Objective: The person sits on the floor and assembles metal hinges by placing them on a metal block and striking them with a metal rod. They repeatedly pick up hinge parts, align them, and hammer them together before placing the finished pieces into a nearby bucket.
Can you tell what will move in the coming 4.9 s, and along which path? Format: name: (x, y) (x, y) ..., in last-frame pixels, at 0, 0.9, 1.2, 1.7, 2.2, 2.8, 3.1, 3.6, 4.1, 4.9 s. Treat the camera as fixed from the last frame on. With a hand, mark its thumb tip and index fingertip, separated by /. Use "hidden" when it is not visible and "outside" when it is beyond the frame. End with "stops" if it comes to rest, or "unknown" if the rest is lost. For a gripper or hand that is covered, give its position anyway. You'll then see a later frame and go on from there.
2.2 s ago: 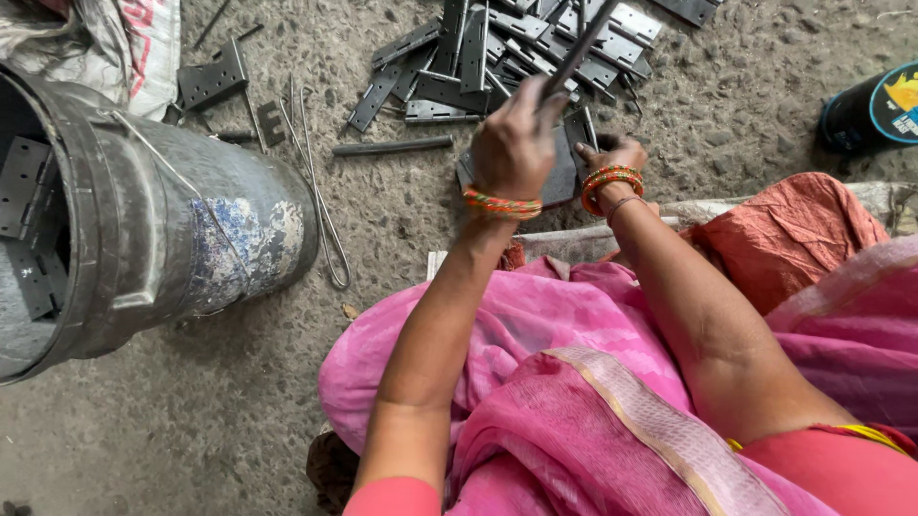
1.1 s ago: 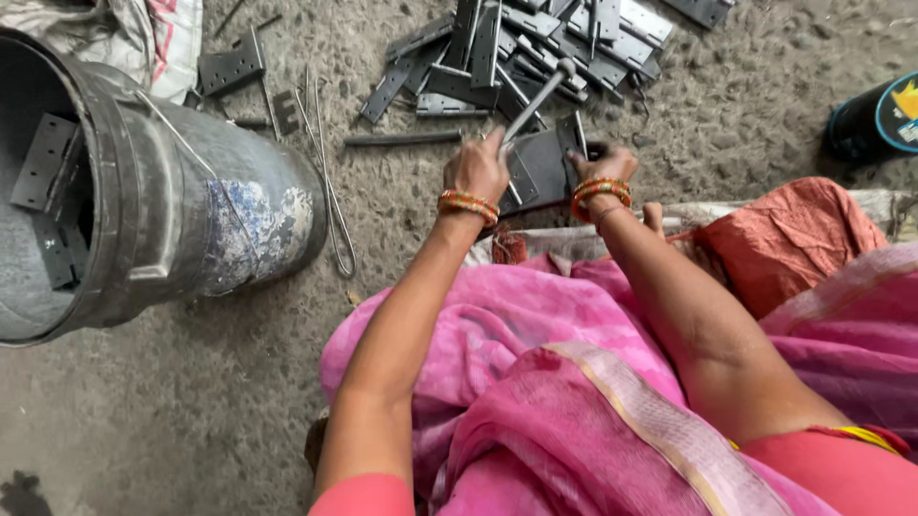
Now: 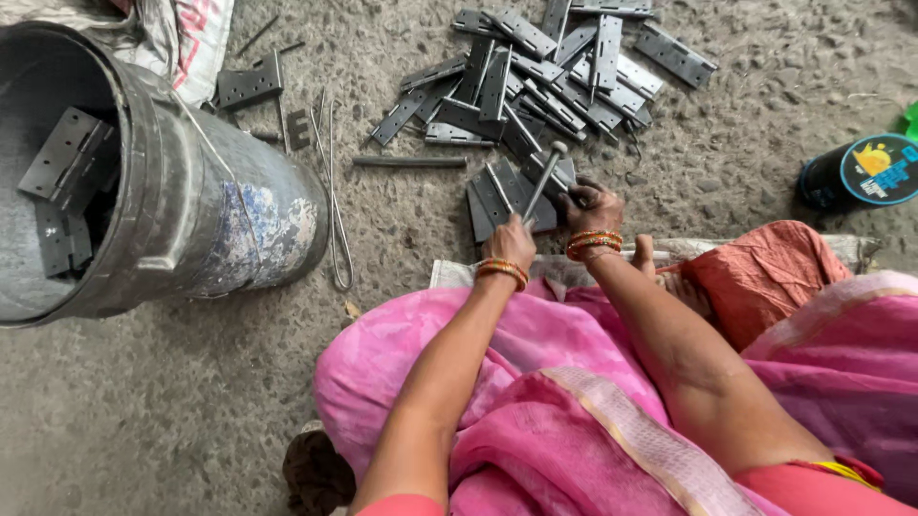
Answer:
long steel bolt rod: (541, 186) (543, 193) (500, 124) (517, 199) (494, 175) (554, 142) (525, 94) (542, 162) (298, 111) (392, 223)
steel hinge: (556, 178) (551, 186) (578, 181) (584, 177) (570, 151) (559, 159) (554, 158) (556, 163) (555, 163) (540, 176)
left hand: (527, 219)/(521, 225) (541, 216)/(528, 230) (497, 194)/(495, 192) (506, 229)/(497, 237) (495, 196)/(488, 201) (526, 187)/(516, 165) (514, 149)/(510, 134) (533, 191)/(527, 176) (419, 158)/(415, 124) (439, 209)/(444, 213)
right hand: (563, 192)/(573, 184) (567, 199)/(582, 183) (585, 191)/(605, 182) (580, 186)/(598, 182) (563, 150)/(576, 138) (555, 168)/(555, 152) (550, 167)/(554, 149) (548, 170)/(563, 154) (550, 170)/(557, 154) (533, 164)/(541, 155)

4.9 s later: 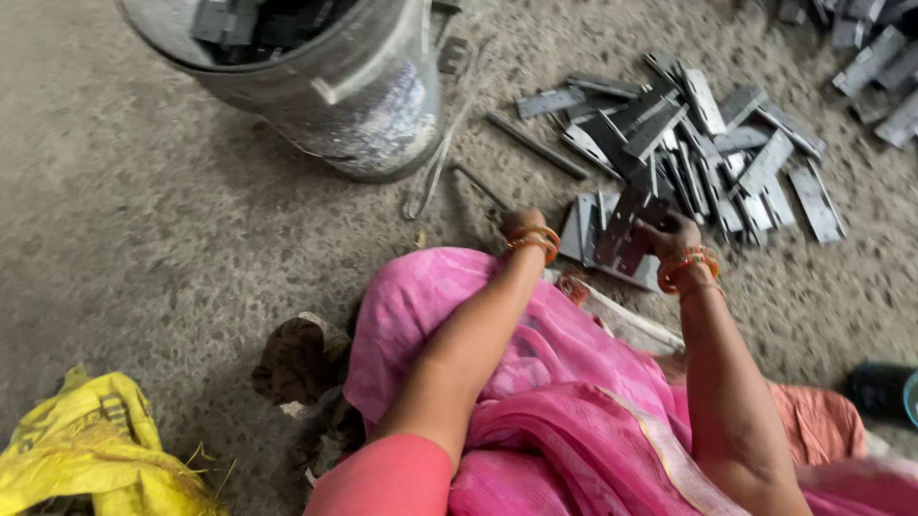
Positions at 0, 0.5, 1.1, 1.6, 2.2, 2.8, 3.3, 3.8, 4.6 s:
long steel bolt rod: (485, 191) (518, 172) stops
steel hinge: (631, 232) (639, 214) (651, 223) outside hidden hidden hidden hidden hidden
steel hinge: (579, 229) (597, 232) (617, 235) outside hidden hidden hidden hidden hidden
steel hinge with pin: (647, 189) (647, 189) (647, 189) (647, 189) (647, 189) (648, 192) (660, 187) (650, 225) (605, 227)
left hand: (528, 205)/(528, 211) (623, 200)/(621, 194) (599, 142)/(600, 139) (607, 160)/(610, 153) (553, 169)/(554, 161) (558, 161)/(559, 156) (591, 170)/(588, 161) (612, 233)/(620, 220) (571, 246)/(562, 232)
right hand: (635, 219)/(642, 216) (619, 216)/(644, 195) (640, 194)/(649, 191) outside (657, 107)/(666, 91) (626, 153)/(690, 135) (648, 199)/(671, 184) (717, 199)/(676, 212) (637, 215)/(640, 218)

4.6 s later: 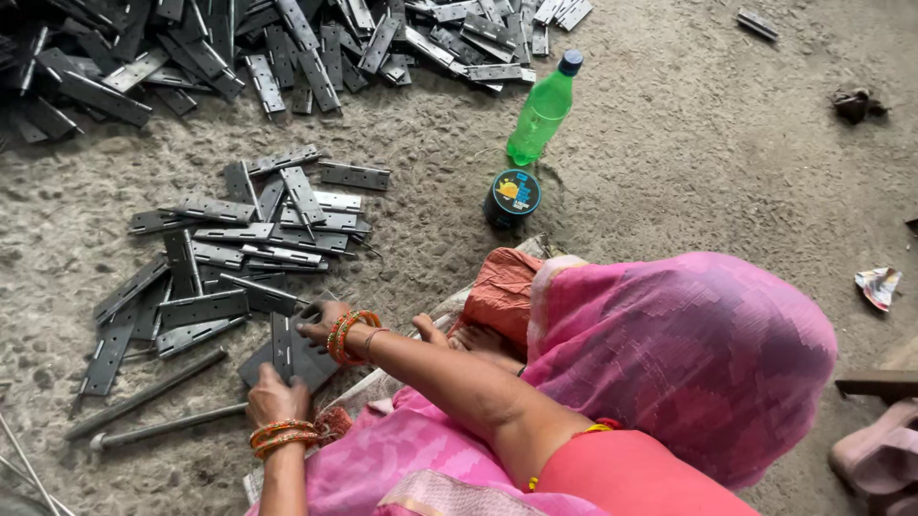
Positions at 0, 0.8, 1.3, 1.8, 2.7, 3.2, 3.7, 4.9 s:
long steel bolt rod: (169, 426) (169, 426) (169, 426) (177, 416) outside (235, 328) (278, 317) (197, 411)
steel hinge with pin: (284, 345) (297, 307) (314, 281) (298, 302) (289, 314) (293, 319) (303, 312) (373, 277)
left hand: (297, 374)/(277, 377) (285, 318)/(294, 321) (267, 328)/(276, 329) (228, 391)/(208, 422) outside (250, 359)/(245, 354) (287, 358)/(278, 351) (170, 410)/(163, 400)
right hand: (278, 324)/(289, 314) (298, 300)/(289, 280) (316, 270)/(317, 262) (307, 301)/(305, 296) (292, 312)/(285, 309) (289, 312)/(272, 307) (293, 313)/(282, 307) unknown

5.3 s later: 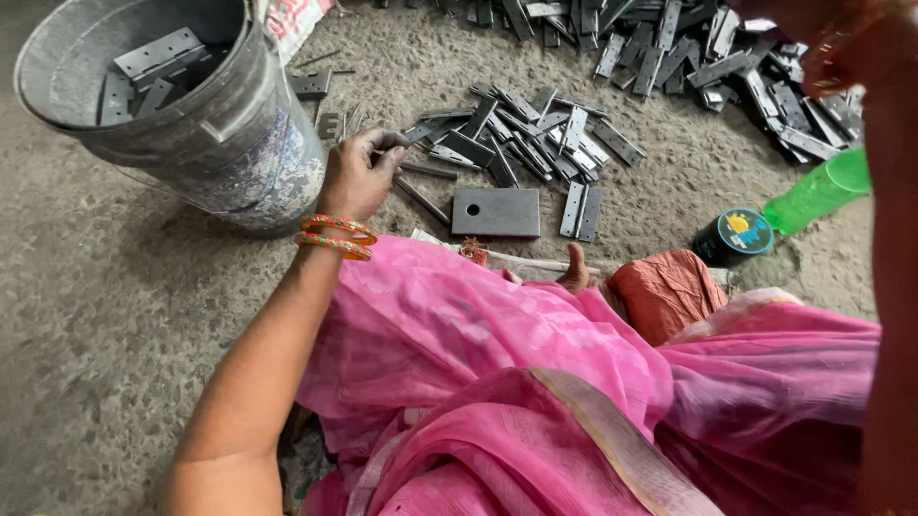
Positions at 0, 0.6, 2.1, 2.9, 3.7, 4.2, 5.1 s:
steel hinge with pin: (468, 149) (468, 149) (468, 149) (468, 149) (479, 171) (534, 200) (466, 198)
left hand: (399, 150)/(400, 143) (471, 179)/(468, 169) (407, 266)/(412, 255) (459, 199)/(473, 159) (476, 180)/(464, 190) (533, 237)/(518, 221) (462, 237)/(454, 228)

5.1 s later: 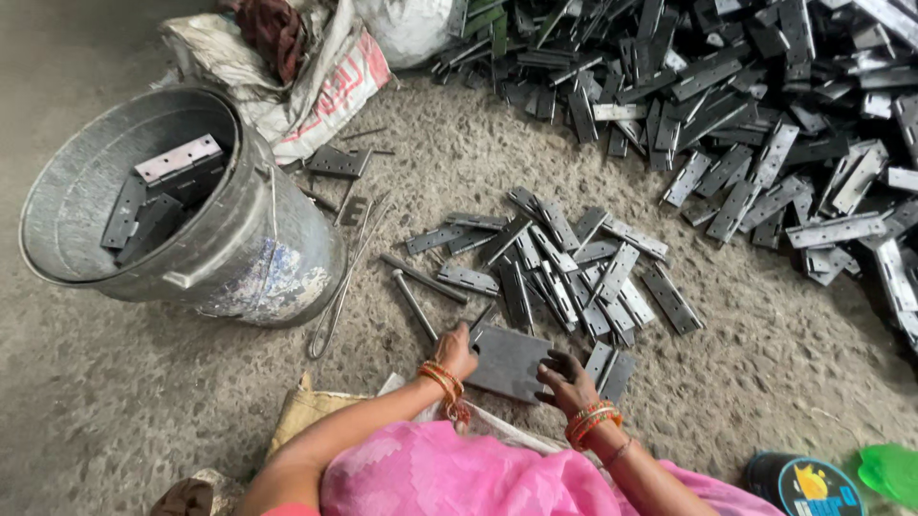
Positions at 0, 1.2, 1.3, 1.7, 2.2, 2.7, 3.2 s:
long steel bolt rod: (416, 307) (416, 307) (416, 307) (416, 307) (406, 316) (378, 258) (518, 344)
steel hinge with pin: (479, 322) (539, 376) (534, 373) (550, 348) (536, 354) stops
left hand: (474, 352)/(468, 339) (518, 376)/(525, 378) (517, 370)/(524, 377) (428, 329)/(420, 338) (419, 344)/(412, 350) (365, 276)/(378, 265) (491, 366)/(493, 358)
right hand: (542, 366)/(548, 351) (556, 379)/(553, 371) (556, 378)/(553, 373) (557, 362)/(556, 341) (541, 370)/(533, 349) stops

